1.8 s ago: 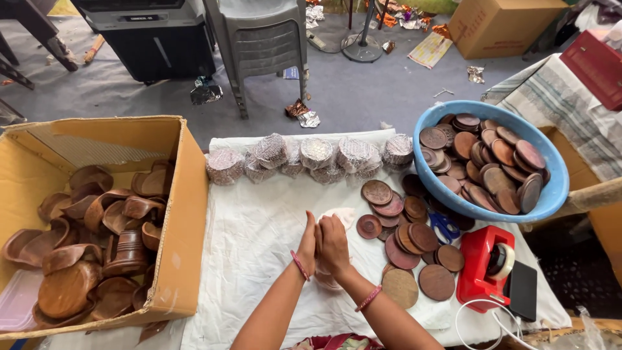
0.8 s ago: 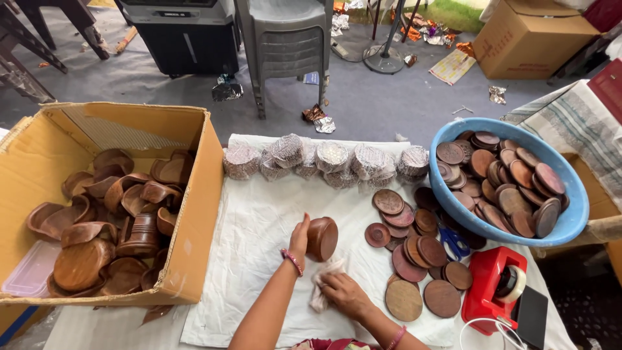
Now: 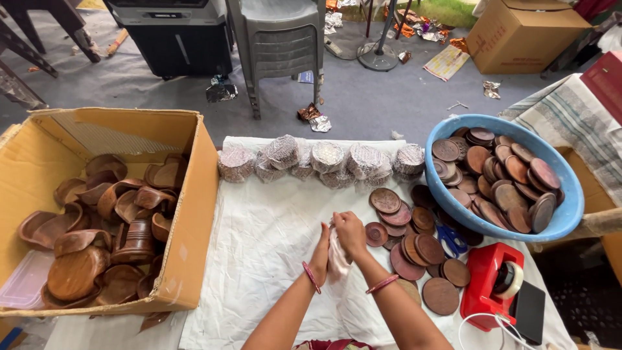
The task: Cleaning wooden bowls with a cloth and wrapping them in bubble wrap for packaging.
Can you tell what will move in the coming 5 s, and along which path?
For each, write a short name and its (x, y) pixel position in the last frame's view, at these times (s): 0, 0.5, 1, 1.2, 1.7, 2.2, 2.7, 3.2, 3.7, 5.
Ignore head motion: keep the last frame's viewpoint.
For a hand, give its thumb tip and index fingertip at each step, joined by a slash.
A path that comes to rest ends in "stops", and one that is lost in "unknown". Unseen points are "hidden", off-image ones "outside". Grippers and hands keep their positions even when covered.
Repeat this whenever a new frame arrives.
brown wooden bowl: (336, 251) (332, 247) (328, 238) (328, 243) (331, 257) (335, 247) (323, 230) (321, 241) (314, 250) (319, 248)
white cleaning cloth: (337, 255) (337, 226) (327, 256) (334, 240) (329, 226) (352, 220) (339, 261) (336, 254) (321, 230) hidden
left hand: (323, 223)/(343, 225) (324, 224)/(339, 225) (317, 229)/(328, 229) (326, 237)/(332, 236) (327, 237)/(337, 229) (335, 241)/(336, 234) (311, 231)/(335, 227) (311, 226)/(316, 223) (289, 233)/(317, 228) (295, 238)/(314, 235)
right hand: (333, 217)/(333, 219) (332, 237)/(333, 222) (337, 245)/(344, 229) (333, 247)/(342, 228) (328, 232)/(328, 229) (354, 228)/(355, 213) (337, 226)/(339, 228) (342, 222)/(339, 222) (317, 236)/(324, 225) (311, 252)/(321, 256)

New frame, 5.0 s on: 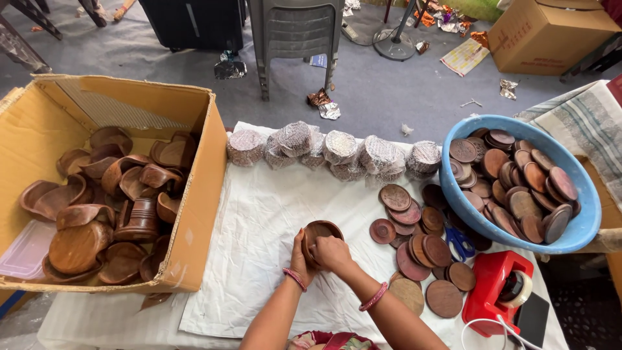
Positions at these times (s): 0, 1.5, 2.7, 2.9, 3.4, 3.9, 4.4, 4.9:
brown wooden bowl: (322, 241) (318, 239) (343, 264) (344, 259) (343, 261) (335, 261) (342, 251) (327, 239)
white cleaning cloth: hidden (320, 255) (344, 248) (353, 254) (351, 253) (340, 241) (343, 234) (340, 262)
left hand: (298, 229)/(317, 227) (299, 229)/(320, 225) (333, 254)/(335, 235) (335, 255)/(339, 235) (333, 251)/(338, 232) (335, 247)/(337, 231) (338, 249)/(337, 218) (315, 235)/(312, 216)
right hand: (313, 244)/(322, 249) (319, 242)/(317, 236) (351, 246)/(348, 231) (355, 245)/(353, 232) (349, 246)/(349, 233) (338, 248)/(338, 234) (344, 238)/(344, 227) (335, 262)/(346, 252)

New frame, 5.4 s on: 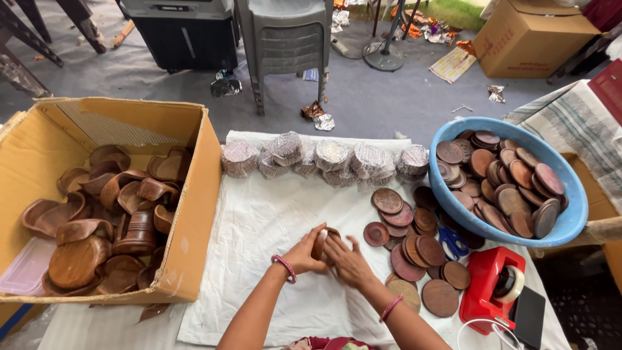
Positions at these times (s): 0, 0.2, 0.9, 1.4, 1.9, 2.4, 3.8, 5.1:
brown wooden bowl: (326, 246) (325, 243) (321, 247) (321, 248) (324, 241) (336, 243) (334, 242) (325, 227)
white cleaning cloth: (328, 239) (328, 242) (319, 259) (318, 236) (318, 242) hidden hidden (360, 251)
left hand: (324, 266)/(323, 220) (322, 258)/(323, 220) (310, 231)/(312, 227) (309, 233)/(310, 227) (317, 229)/(315, 220) (339, 226)/(339, 220) (339, 229)/(336, 223) (329, 238)/(321, 221)
right hand: (333, 260)/(323, 240) (325, 257)/(324, 238) (330, 266)/(326, 265) (322, 255)/(318, 242) (320, 257)/(311, 244) (336, 256)/(336, 246) (330, 258)/(332, 242) (362, 230)/(352, 234)

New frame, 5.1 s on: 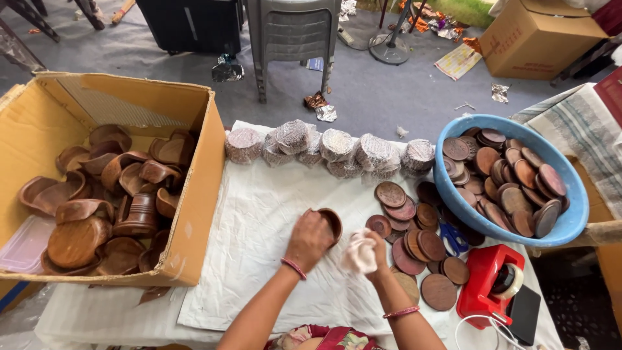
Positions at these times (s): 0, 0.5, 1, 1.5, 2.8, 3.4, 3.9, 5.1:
brown wooden bowl: (326, 227) (326, 236) (320, 237) (323, 237) (338, 255) (338, 253) (329, 251) (312, 245)
white cleaning cloth: (360, 252) (340, 236) (313, 223) (309, 223) hidden hidden (347, 251) (329, 240)
left hand: (330, 238)/(322, 221) (312, 230)/(320, 227) (295, 231)/(309, 226) (293, 230)/(308, 225) (338, 268)/(332, 265) (337, 268)/(331, 263) (332, 277)/(320, 242) (316, 258)/(303, 237)
right hand: (363, 231)/(353, 235) (340, 238)/(345, 220) (300, 253)/(304, 226) (299, 257)/(301, 228) (329, 226)/(336, 227) (325, 231)/(331, 235) (337, 227)/(340, 243) (329, 216)/(323, 236)

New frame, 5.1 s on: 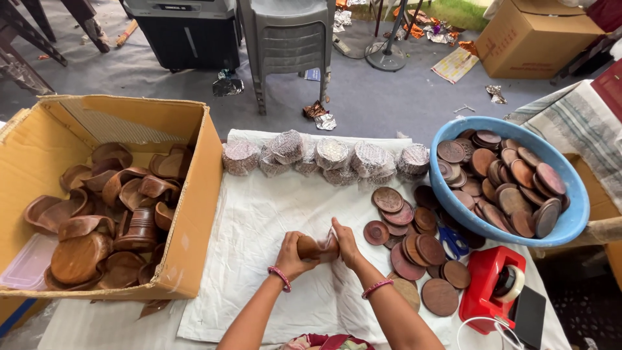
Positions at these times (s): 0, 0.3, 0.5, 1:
left hand: (320, 262)/(306, 241) (331, 268)/(319, 253) (332, 266)/(319, 252) (331, 251)/(319, 239)
right hand: (332, 219)/(327, 239) (316, 225)/(326, 241) (336, 225)/(332, 236) (343, 233)/(337, 231)

